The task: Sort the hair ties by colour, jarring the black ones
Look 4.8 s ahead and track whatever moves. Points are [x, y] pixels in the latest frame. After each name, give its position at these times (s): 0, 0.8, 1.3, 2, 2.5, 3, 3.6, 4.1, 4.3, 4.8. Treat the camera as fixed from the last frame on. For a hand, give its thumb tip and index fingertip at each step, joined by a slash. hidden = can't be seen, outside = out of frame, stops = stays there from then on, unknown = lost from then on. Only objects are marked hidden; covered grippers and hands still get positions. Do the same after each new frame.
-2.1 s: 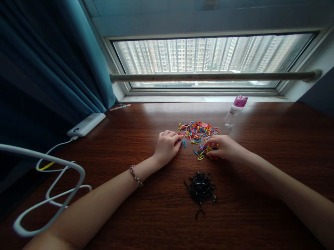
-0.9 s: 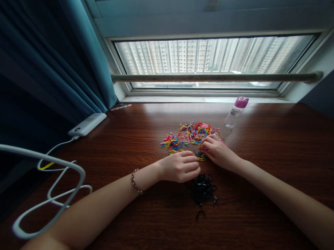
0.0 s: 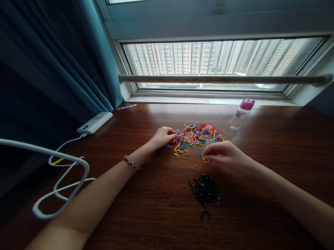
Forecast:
black hair tie: hidden hidden [173, 134] [172, 131] [171, 130] [168, 127] [196, 163] [206, 172] stops
left hand: [179, 136]/[176, 138] [177, 146]/[177, 125] [174, 135]/[173, 133] [173, 131]/[172, 130] [172, 130]/[171, 129] [168, 124]/[168, 124] [196, 161]/[201, 160] [186, 143]/[189, 138] [183, 139]/[185, 138] [177, 132]/[178, 131]
right hand: [206, 159]/[204, 159] [205, 180]/[202, 179] [206, 184]/[203, 183] [206, 184]/[203, 183] [207, 184]/[203, 183] [206, 184]/[203, 183] [207, 152]/[207, 155] [214, 155]/[213, 155] [228, 144]/[227, 144] [231, 151]/[226, 149]

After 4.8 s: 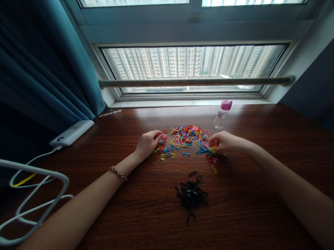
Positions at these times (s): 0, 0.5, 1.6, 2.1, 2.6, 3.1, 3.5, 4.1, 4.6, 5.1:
black hair tie: hidden hidden hidden hidden hidden hidden [156, 138] [179, 152] [185, 158] [186, 161]
blue hair tie: hidden hidden hidden hidden hidden hidden hidden [177, 150] [182, 159] [180, 152]
left hand: [163, 136]/[164, 135] [163, 135]/[164, 136] [157, 131]/[155, 133] [155, 131]/[154, 134] [158, 141]/[157, 142] [155, 138]/[156, 138] [158, 139]/[158, 138] [179, 152]/[178, 149] [185, 161]/[184, 157] [177, 154]/[177, 150]
right hand: [215, 151]/[211, 149] [218, 152]/[210, 146] [213, 142]/[210, 143] [210, 143]/[212, 145] [208, 145]/[215, 148] [209, 145]/[215, 149] [208, 145]/[214, 149] [191, 156]/[191, 154] [188, 157]/[185, 162] [189, 158]/[187, 164]

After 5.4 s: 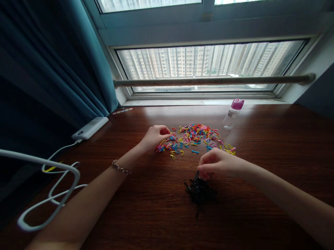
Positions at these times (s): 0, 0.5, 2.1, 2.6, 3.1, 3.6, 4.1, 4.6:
pile of colourful hair ties: [197, 137] [197, 137] [197, 136] [199, 135] [199, 131] [195, 131] [190, 129] [183, 134]
left hand: [174, 137]/[171, 136] [167, 143]/[166, 138] [176, 137]/[178, 132] [180, 144]/[184, 142] [182, 142]/[189, 136] [187, 143]/[184, 138] [191, 147]/[195, 142] [172, 130]/[178, 129]
right hand: [197, 169]/[203, 177] [199, 186]/[196, 184] unknown

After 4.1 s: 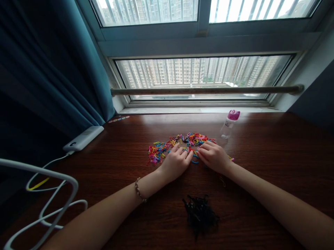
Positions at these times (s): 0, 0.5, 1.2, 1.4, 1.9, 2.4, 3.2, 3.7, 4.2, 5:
pile of colourful hair ties: [188, 142] [182, 147] [182, 148] [185, 149] [185, 149] [185, 149] [185, 149] [190, 148] [189, 147] [179, 154]
black hair tie: hidden hidden hidden [189, 140] [188, 145] [190, 171] hidden hidden hidden hidden
black hair tie: hidden hidden hidden hidden hidden hidden [190, 152] [198, 205] hidden hidden
left hand: [190, 158]/[193, 153] [170, 140]/[176, 139] [171, 138]/[173, 138] [178, 139]/[178, 136] [182, 140]/[182, 139] [184, 143]/[183, 142] [180, 144]/[184, 143] [175, 143]/[178, 142] [169, 139]/[171, 136] [169, 141]/[169, 142]
right hand: [198, 153]/[200, 156] [190, 146]/[185, 145] [191, 143]/[192, 143] [191, 143]/[190, 139] [191, 142]/[190, 142] [190, 170]/[190, 171] [192, 152]/[190, 153] [205, 212]/[197, 210] [191, 182]/[189, 181] [182, 142]/[176, 142]

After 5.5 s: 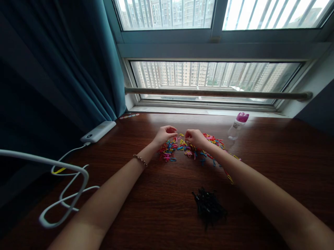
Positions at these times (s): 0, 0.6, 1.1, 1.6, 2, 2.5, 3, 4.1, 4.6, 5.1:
pile of colourful hair ties: [190, 148] [190, 148] [196, 144] [192, 146] [191, 146] [191, 146] [191, 145] [192, 142] [192, 143] [194, 144]
black hair tie: [186, 140] [197, 187] hidden hidden hidden hidden hidden hidden hidden hidden
black hair tie: hidden [183, 139] [202, 159] hidden hidden hidden hidden hidden hidden hidden
left hand: [179, 135]/[177, 131] [185, 140]/[186, 139] [198, 160]/[203, 162] [171, 134]/[170, 133] [174, 145]/[173, 143] [171, 130]/[171, 130] [175, 138]/[175, 132] [190, 152]/[200, 147] [191, 156]/[190, 157] [175, 136]/[173, 137]
right hand: [186, 139]/[186, 139] [200, 187]/[197, 185] [207, 144]/[204, 146] [206, 147]/[203, 148] stops

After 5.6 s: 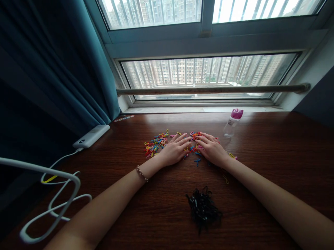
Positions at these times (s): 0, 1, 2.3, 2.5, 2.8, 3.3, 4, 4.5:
black hair tie: hidden [202, 138] [197, 183] stops
left hand: [188, 151]/[193, 144] [182, 142]/[184, 142] [187, 149]/[192, 145] [185, 149]/[192, 143] [182, 146]/[188, 142] [181, 148]/[190, 147] [183, 149]/[188, 149] [185, 147]/[183, 148]
right hand: [198, 148]/[194, 141] [203, 139]/[203, 136] [199, 143]/[193, 141] [203, 141]/[197, 137] [204, 143]/[197, 138] [194, 154]/[188, 146] [196, 150]/[190, 146] [200, 143]/[197, 144]

